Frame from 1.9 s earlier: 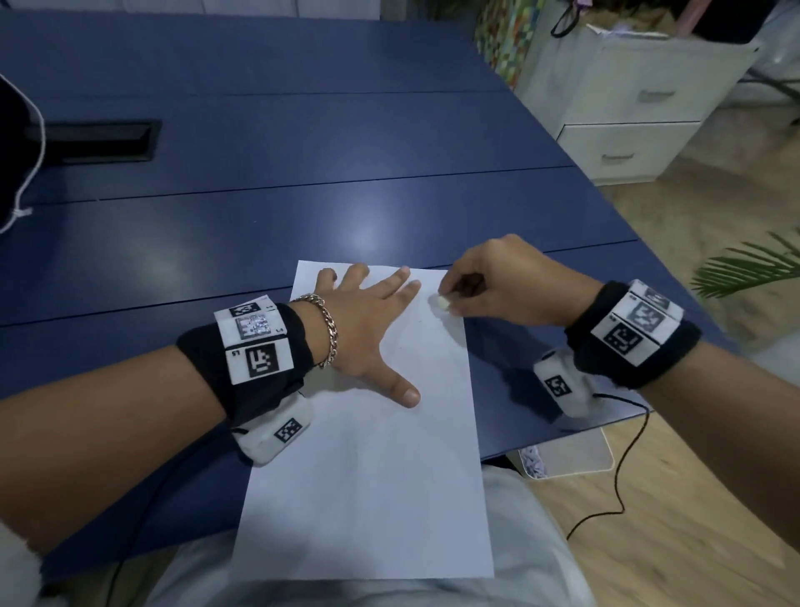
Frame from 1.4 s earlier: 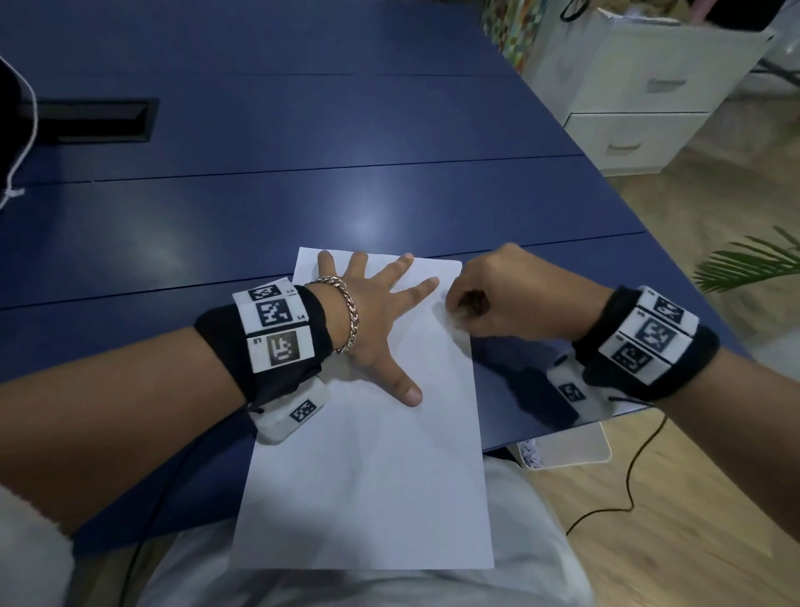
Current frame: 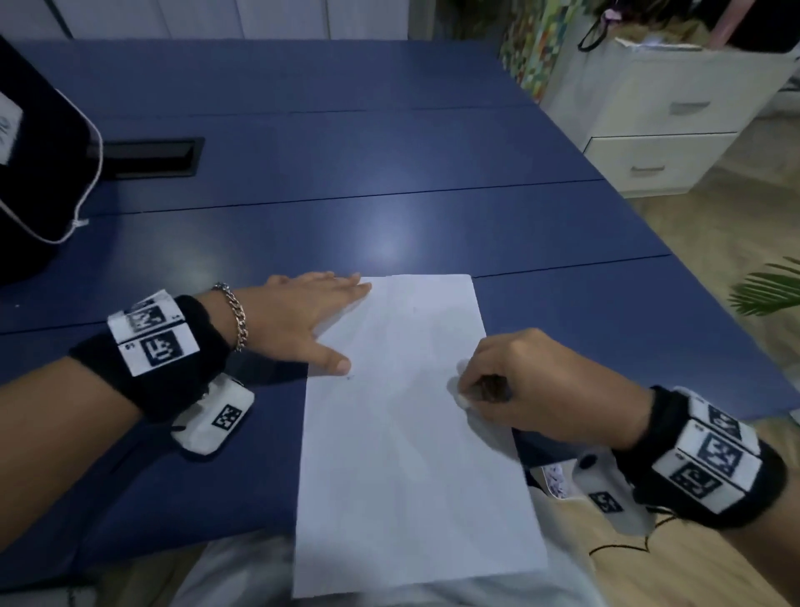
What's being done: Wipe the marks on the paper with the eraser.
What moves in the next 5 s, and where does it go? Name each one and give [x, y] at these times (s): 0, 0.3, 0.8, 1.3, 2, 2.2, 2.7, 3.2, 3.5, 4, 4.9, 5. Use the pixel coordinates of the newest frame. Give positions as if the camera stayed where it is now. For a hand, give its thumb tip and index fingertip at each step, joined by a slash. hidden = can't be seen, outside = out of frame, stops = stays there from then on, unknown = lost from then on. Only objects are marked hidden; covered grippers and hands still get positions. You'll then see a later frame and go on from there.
white sheet of paper: [406, 415] [471, 382] [455, 386] stops
small white eraser: [464, 398] [503, 330] [416, 311] [393, 344] [422, 301] [422, 304] [413, 320] [422, 317] [427, 327] [418, 339] [408, 317] [420, 301]
left hand: [356, 369]/[363, 282] [356, 423]/[357, 323] [398, 394]/[401, 283] [398, 398]/[398, 281] [396, 395]/[398, 280] [407, 389]/[402, 277] [407, 391]/[403, 275] [410, 392]/[410, 280] [411, 393]/[411, 280] [410, 396]/[411, 281] [411, 394]/[398, 273] [411, 395]/[398, 274]
right hand: [478, 400]/[471, 402] [515, 334]/[504, 336] [426, 312]/[419, 312] [415, 343]/[420, 347] [431, 307]/[419, 304] [431, 307]/[426, 317] [428, 323]/[434, 330] [436, 320]/[442, 326] [442, 330]/[453, 337] [434, 339]/[442, 347] [422, 323]/[418, 325] [430, 306]/[432, 309]

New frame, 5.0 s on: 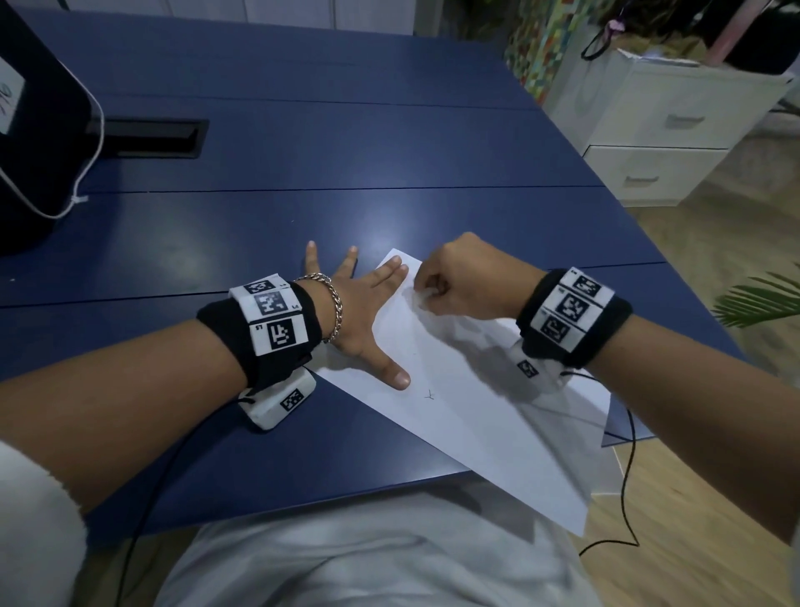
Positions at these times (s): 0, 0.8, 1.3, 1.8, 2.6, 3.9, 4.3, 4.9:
white sheet of paper: [451, 379] [447, 388] [447, 385] [397, 388] [414, 376] [410, 375] [412, 368] [413, 368]
small white eraser: [424, 294] [549, 328] [532, 386] [456, 455] [494, 361] [400, 312] [415, 306] [378, 320]
left hand: [413, 386]/[402, 267] [382, 349]/[388, 243] [367, 380]/[363, 356] [359, 337]/[363, 297] [340, 408]/[357, 291] [357, 437]/[367, 301] [344, 430]/[357, 306] [347, 439]/[359, 305]
right hand: [433, 300]/[435, 303] [549, 336]/[548, 332] [541, 402]/[534, 395] [466, 459]/[471, 470] [501, 366]/[508, 371] [411, 310]/[409, 320] [425, 305]/[415, 307] [390, 324]/[392, 330]

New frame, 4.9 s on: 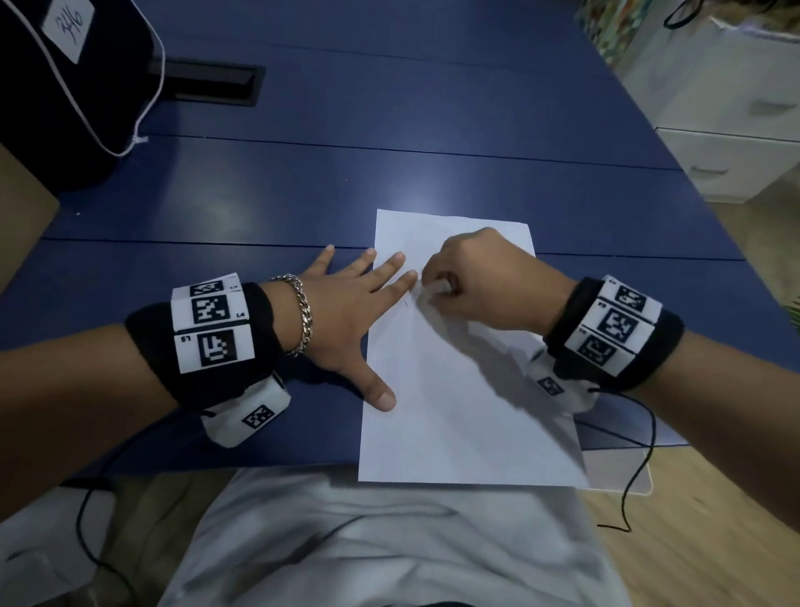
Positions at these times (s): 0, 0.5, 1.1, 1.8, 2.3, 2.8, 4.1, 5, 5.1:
white sheet of paper: [462, 343] [461, 343] [459, 347] [425, 339] [425, 338] [426, 337] [438, 332] stops
small white eraser: [432, 289] [411, 325] [501, 286] [506, 307] [481, 327] [487, 308] [482, 345] [521, 307] [538, 305]
left hand: [392, 406]/[410, 272] [390, 408]/[410, 272] [381, 407]/[406, 271] [429, 363]/[445, 257] [444, 379]/[465, 264] [444, 385]/[469, 268] [429, 412]/[479, 288] [435, 408]/[471, 259] [435, 365]/[455, 228]
right hand: [444, 295]/[447, 301] [431, 334]/[436, 339] [514, 296]/[498, 291] [515, 316]/[501, 308] [490, 330]/[473, 323] [498, 316]/[482, 312] [501, 350]/[500, 359] [531, 313]/[522, 313] [542, 309]/[538, 308]

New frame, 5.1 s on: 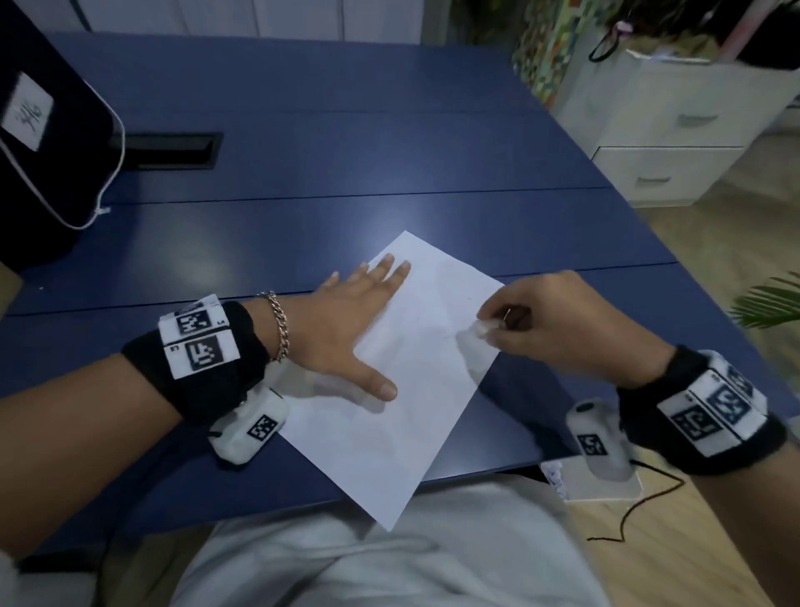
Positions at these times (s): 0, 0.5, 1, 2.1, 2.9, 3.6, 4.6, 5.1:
white sheet of paper: [394, 363] [408, 352] [422, 354] [416, 354] [416, 354] [409, 360] [408, 358] [410, 353]
small white eraser: [484, 328] [456, 381] [433, 334] [419, 333] [404, 369] [426, 335] [420, 367] [434, 347]
left hand: [394, 396]/[403, 264] [295, 324]/[350, 279] [359, 410]/[357, 299] [384, 426]/[404, 302] [383, 427]/[404, 301] [391, 419]/[410, 299] [392, 422]/[412, 298] [381, 425]/[408, 295]
right hand: [487, 331]/[484, 331] [469, 377]/[471, 386] [451, 331]/[434, 334] [432, 331]/[422, 335] [421, 371]/[421, 374] [441, 335]/[423, 332] [436, 367]/[435, 368] [444, 348]/[440, 350]

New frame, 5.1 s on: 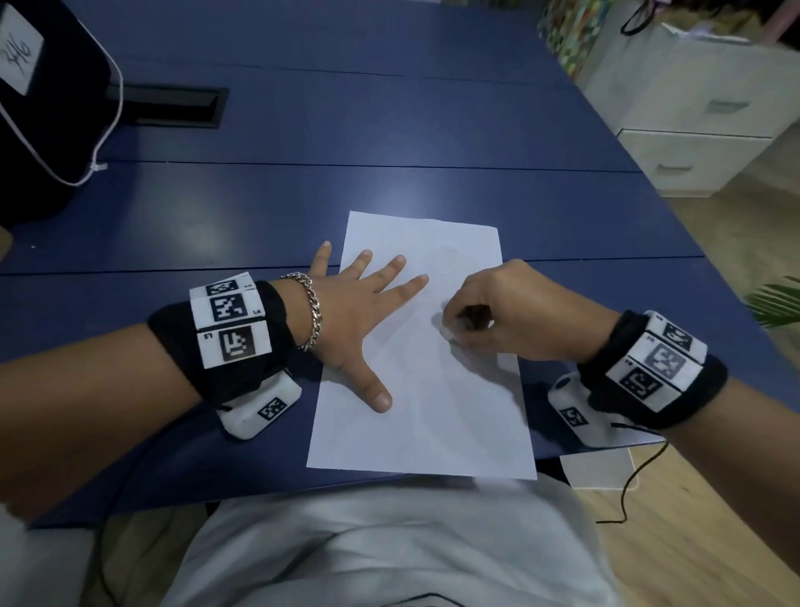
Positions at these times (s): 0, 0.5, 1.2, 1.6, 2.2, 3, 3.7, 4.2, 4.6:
white sheet of paper: [422, 337] [419, 338] [410, 334] [408, 333] [407, 332] [404, 336] [404, 336] [404, 336] [387, 350]
small white eraser: [449, 332] [419, 323] [463, 333] [451, 326] [432, 359] [444, 339] [449, 326] [420, 366] [525, 342]
left hand: [390, 410]/[422, 275] [391, 413]/[416, 278] [397, 413]/[403, 276] [395, 407]/[434, 285] [398, 407]/[435, 284] [412, 409]/[440, 288] [411, 409]/[439, 288] [409, 409]/[438, 286] [365, 402]/[394, 252]
right hand: [459, 334]/[455, 335] [438, 321]/[441, 330] [471, 331]/[461, 334] [463, 332]/[451, 332] [450, 361]/[455, 371] [462, 343]/[468, 353] [463, 330]/[468, 339] [442, 362]/[456, 373] [526, 343]/[527, 347]

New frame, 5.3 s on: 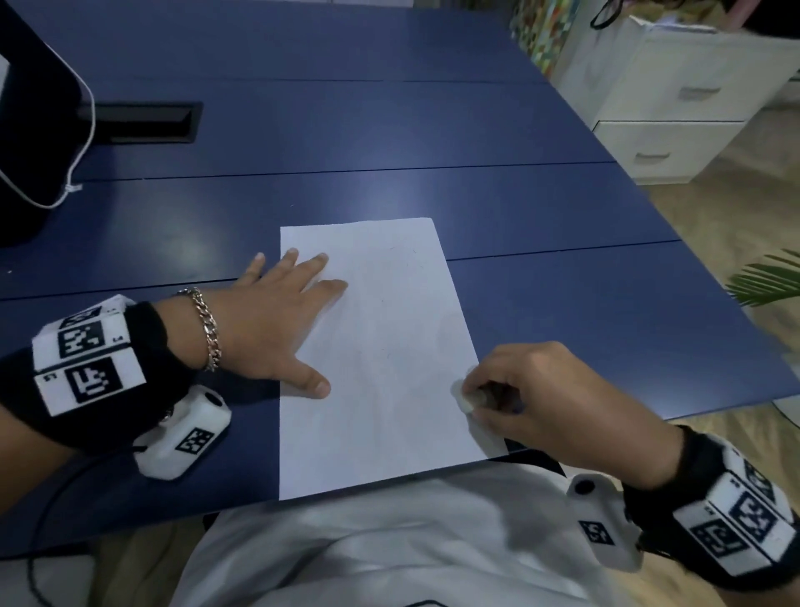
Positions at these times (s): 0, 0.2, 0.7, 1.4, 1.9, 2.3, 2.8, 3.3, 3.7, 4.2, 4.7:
small white eraser: [468, 402] [475, 343] [444, 347] [447, 360] [456, 331] [450, 350] [467, 336] [519, 313] [447, 315] [432, 336] [459, 276]
left hand: [339, 395]/[343, 279] [403, 393]/[406, 280] [429, 406]/[434, 280] [429, 408]/[440, 283] [429, 409]/[440, 284] [428, 410]/[441, 284] [427, 411]/[438, 284] [383, 392]/[413, 253] [403, 410]/[428, 285] [404, 409]/[420, 277] [405, 408]/[416, 276]
right hand: [479, 410]/[479, 411] [483, 349]/[478, 343] [449, 347]/[443, 348] [455, 367]/[449, 367] [465, 340]/[451, 337] [460, 353]/[447, 352] [472, 339]/[459, 334] [528, 326]/[515, 312] [451, 317]/[437, 314] [455, 339]/[450, 342] [461, 282]/[458, 278]

